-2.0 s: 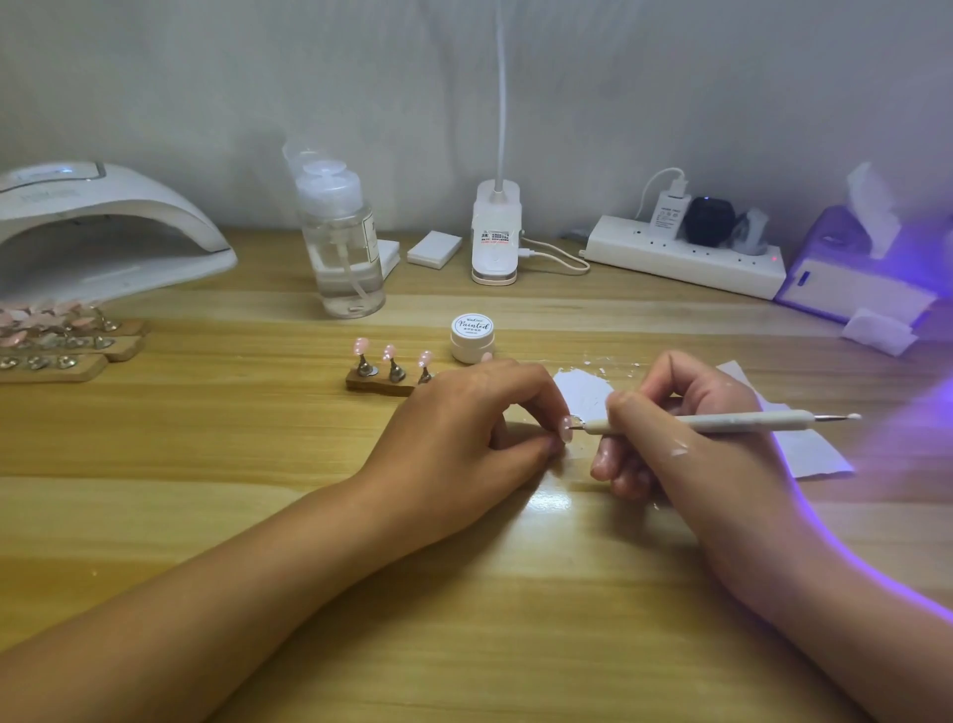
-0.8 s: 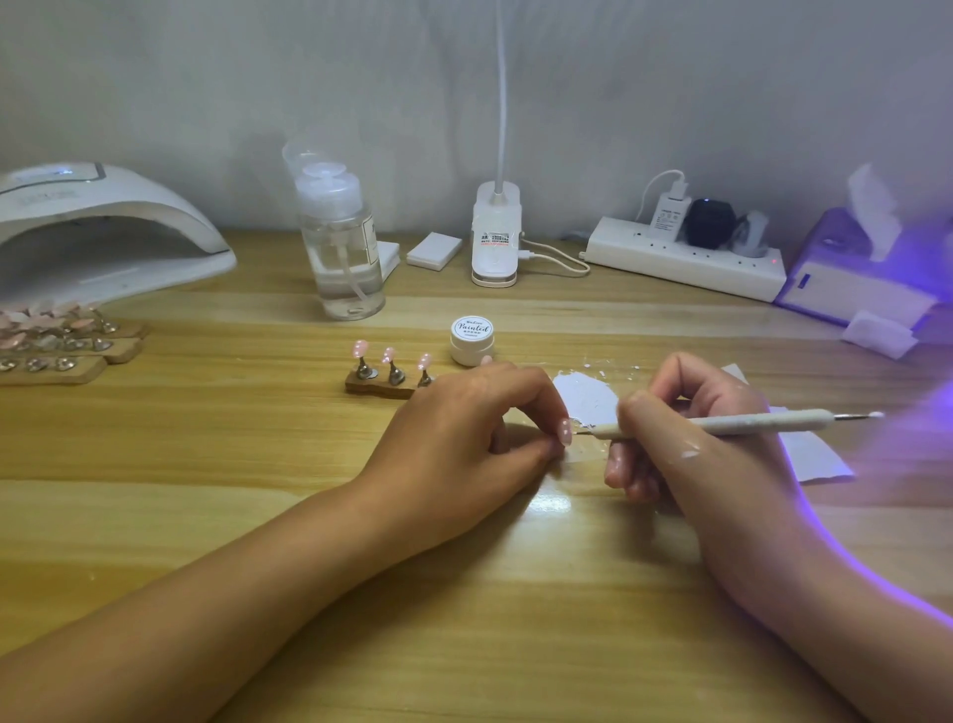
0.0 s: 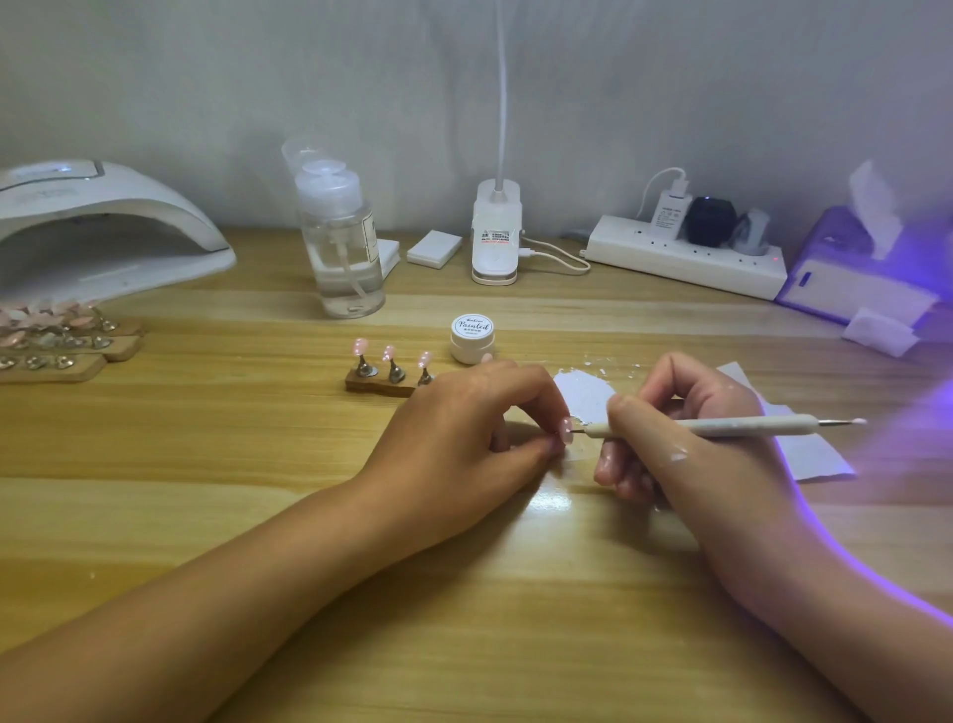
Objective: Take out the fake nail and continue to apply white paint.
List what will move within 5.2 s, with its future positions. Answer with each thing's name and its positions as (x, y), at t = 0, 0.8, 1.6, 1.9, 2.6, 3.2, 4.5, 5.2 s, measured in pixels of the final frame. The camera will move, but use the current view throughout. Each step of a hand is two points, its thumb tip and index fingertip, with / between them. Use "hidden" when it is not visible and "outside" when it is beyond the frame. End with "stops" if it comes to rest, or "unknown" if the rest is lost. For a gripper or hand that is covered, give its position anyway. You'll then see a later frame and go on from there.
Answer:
white dotting tool: (716, 426) (716, 428) (717, 427) (780, 403) (749, 396) (712, 424) stops
right hand: (596, 411)/(636, 430) (607, 429)/(629, 435) (612, 422)/(639, 432) (660, 337)/(701, 354) (646, 383)/(673, 389) (604, 416)/(638, 433) (603, 404)/(643, 425) (602, 391)/(641, 418)

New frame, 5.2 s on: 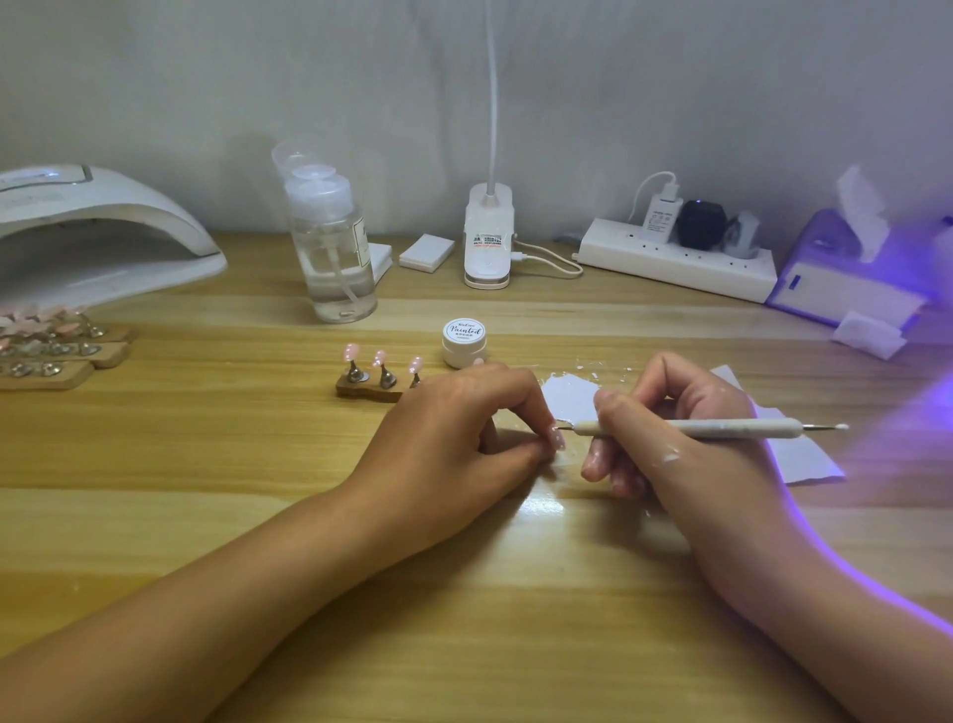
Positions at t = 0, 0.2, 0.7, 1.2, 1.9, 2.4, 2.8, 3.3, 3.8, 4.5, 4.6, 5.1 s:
white dotting tool: (701, 428) (698, 429) (730, 396) (740, 394) (702, 429) (704, 425) (717, 424) (700, 428) (702, 427) (783, 394) (779, 394) (757, 398)
pink fake nail on metal stand: (555, 438) (556, 439) (553, 430) (553, 428) (554, 430) (553, 429) (554, 432) (555, 433) (558, 435) (531, 381) (490, 334) (441, 358)
left hand: (547, 450)/(552, 445) (546, 449)/(551, 443) (546, 444)/(554, 440) (549, 440)/(553, 438) (545, 443)/(551, 438) (547, 443)/(552, 437) (545, 444)/(553, 439) (546, 447)/(555, 441) (551, 447)/(557, 442) (532, 393)/(539, 377) (498, 352)/(499, 342) (448, 367)/(446, 366)
right hand: (593, 397)/(633, 424) (591, 395)/(636, 425) (633, 384)/(667, 401) (641, 363)/(669, 385) (598, 416)/(633, 433) (601, 410)/(641, 431) (605, 401)/(652, 429) (595, 404)/(638, 434) (594, 390)/(639, 427) (701, 337)/(734, 376) (690, 345)/(725, 380) (663, 353)/(697, 394)

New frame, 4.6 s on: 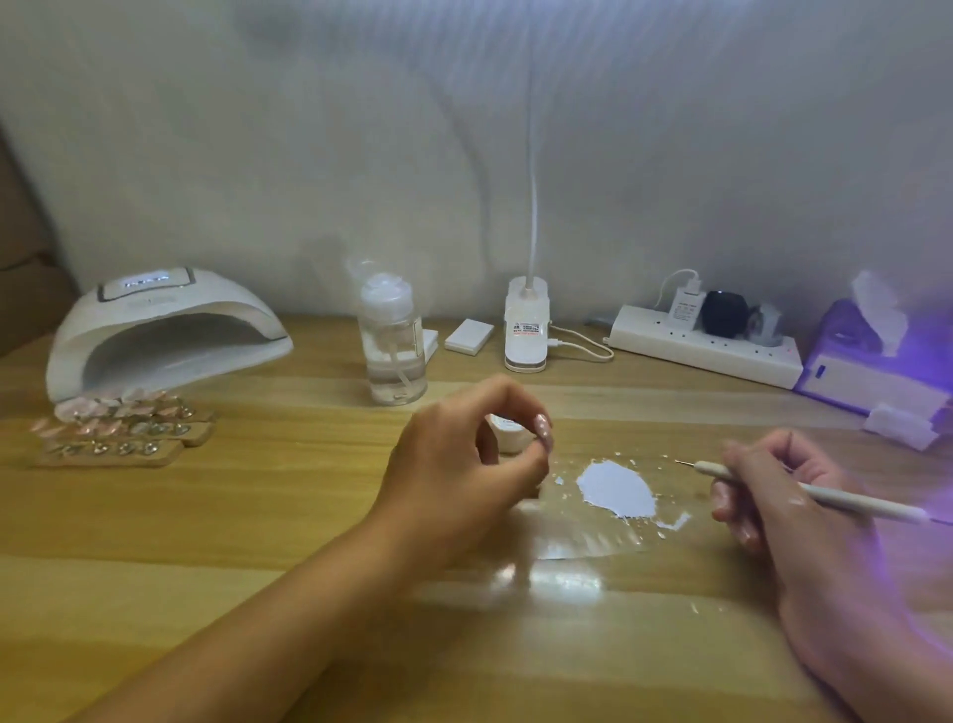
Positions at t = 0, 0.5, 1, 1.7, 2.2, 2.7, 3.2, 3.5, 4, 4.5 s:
white dotting tool: (812, 493) (791, 496) (792, 498) (789, 500) (750, 480) (718, 484) (711, 490) (715, 499) (726, 491) (769, 471)
pink fake nail on metal stand: (542, 432) (494, 447) stops
pink fake nail on metal stand: (530, 460) (530, 460) (530, 460) (530, 460) (540, 482) (610, 533) (600, 516) (599, 523) (599, 519) (597, 515)
left hand: (547, 445)/(550, 439) (498, 453)/(499, 455) (501, 465)/(494, 467) (527, 469)/(510, 438) (529, 473)/(523, 477) (612, 542)/(613, 536) (598, 527)/(601, 522) (595, 530)/(598, 525) (600, 527)/(596, 527) (590, 524)/(595, 525)
right hand: (723, 441)/(759, 477) (698, 447)/(733, 490) (694, 451)/(727, 490) (692, 453)/(727, 493) (669, 438)/(672, 467) (663, 467)/(683, 483) (658, 467)/(682, 488) (656, 481)/(683, 500) (673, 479)/(695, 495) (720, 422)/(732, 449)

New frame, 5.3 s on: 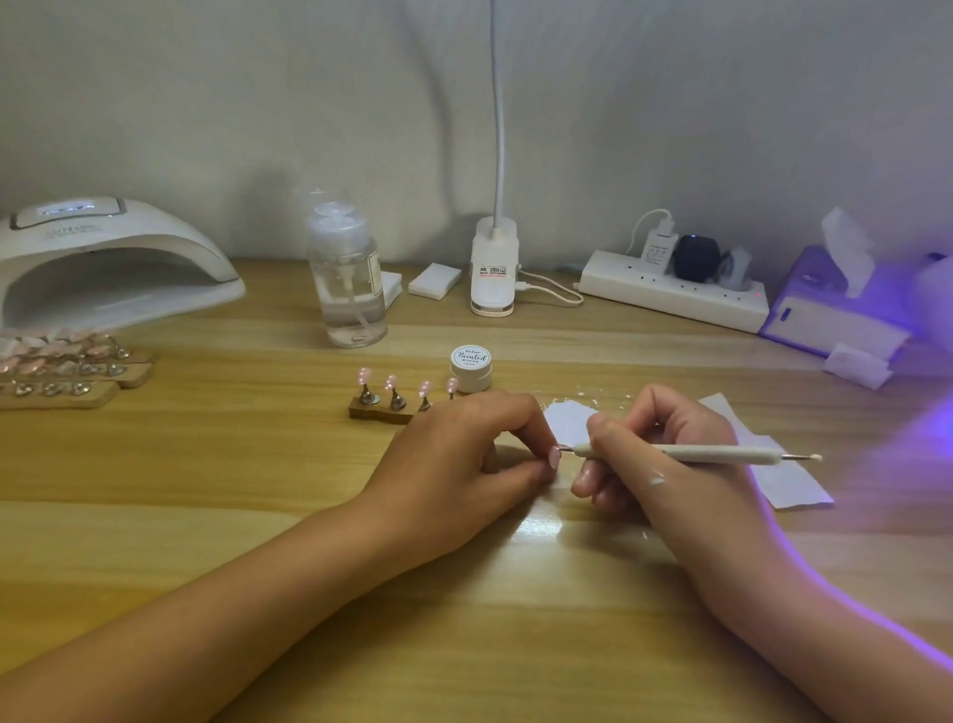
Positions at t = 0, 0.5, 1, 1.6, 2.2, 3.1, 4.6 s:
white dotting tool: (688, 453) (689, 452) (723, 422) (683, 429) (682, 429) (705, 431) (683, 450)
right hand: (587, 425)/(620, 450) (588, 421)/(620, 449) (636, 355)/(652, 390) (617, 414)/(645, 431) (613, 416)/(640, 430) (630, 399)/(681, 431) (611, 432)/(653, 447)

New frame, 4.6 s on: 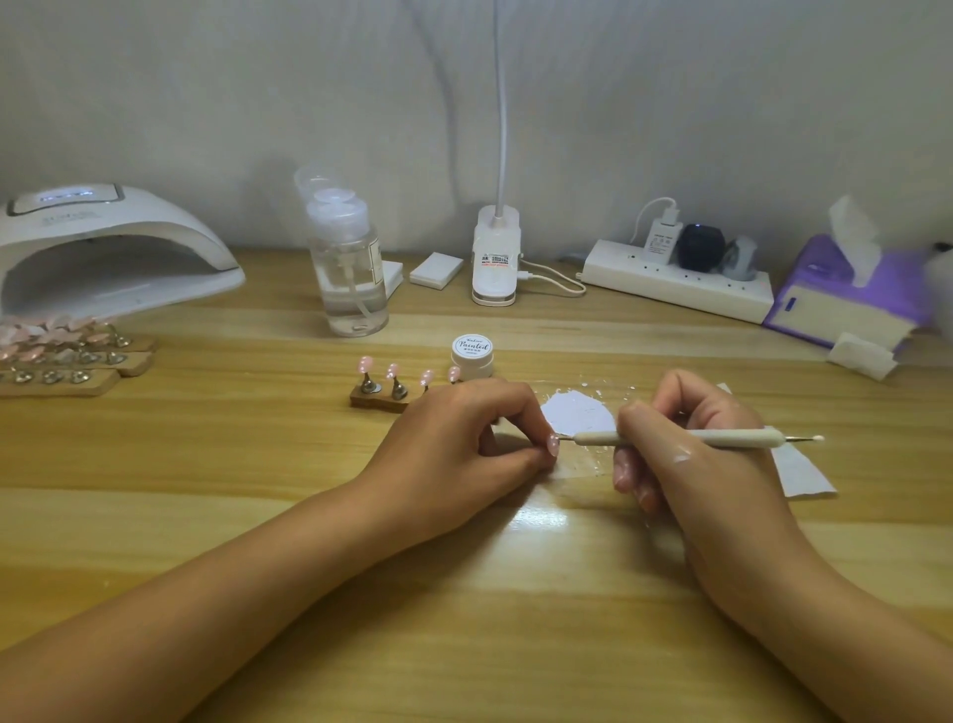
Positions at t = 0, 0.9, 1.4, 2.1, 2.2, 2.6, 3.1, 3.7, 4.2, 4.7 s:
white dotting tool: (688, 438) (685, 439) (682, 437) (709, 414) (693, 418) (686, 414) (692, 411) (692, 437) stops
right hand: (615, 420)/(658, 435) (611, 424)/(653, 439) (611, 413)/(652, 432) (639, 400)/(677, 415) (629, 408)/(660, 422) (621, 393)/(656, 416) (623, 397)/(653, 413) (614, 422)/(663, 440) (610, 425)/(654, 441) (611, 427)/(655, 444)

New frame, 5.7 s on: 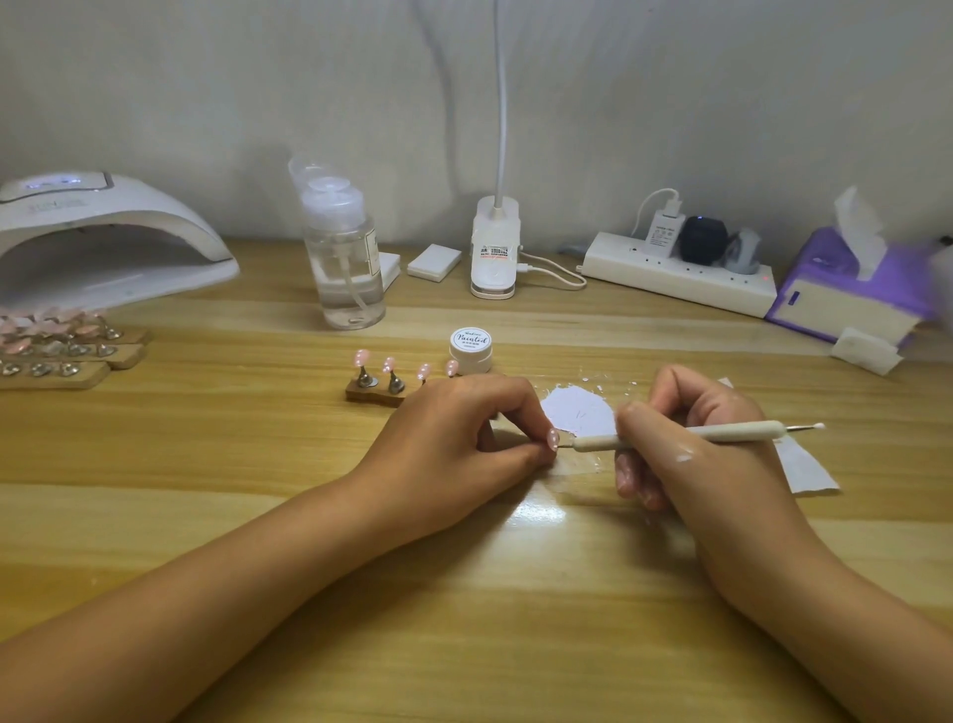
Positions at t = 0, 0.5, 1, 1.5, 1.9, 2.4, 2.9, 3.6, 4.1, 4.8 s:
white dotting tool: (689, 435) (688, 430) (692, 433) (690, 431) (696, 430) (705, 433) (722, 427) (587, 411) stops
white paper wipe: (803, 467) (803, 467) (803, 467) (803, 467) (803, 467) (803, 467) (803, 467) (771, 429) (750, 405) (822, 369)
left hand: (549, 449)/(553, 447) (548, 448)/(557, 449) (548, 449)/(556, 450) (548, 448)/(557, 449) (545, 450)/(553, 451) (544, 451)/(548, 449) (553, 444)/(555, 444) (542, 439)/(555, 439) (549, 440)/(557, 437) (550, 431)/(562, 424)
right hand: (610, 417)/(659, 440) (612, 404)/(658, 432) (616, 413)/(657, 434) (614, 403)/(658, 429) (620, 401)/(666, 427) (629, 410)/(679, 438) (627, 367)/(681, 419) (684, 427)/(636, 352) (740, 413)/(756, 416) (805, 362)/(811, 362)

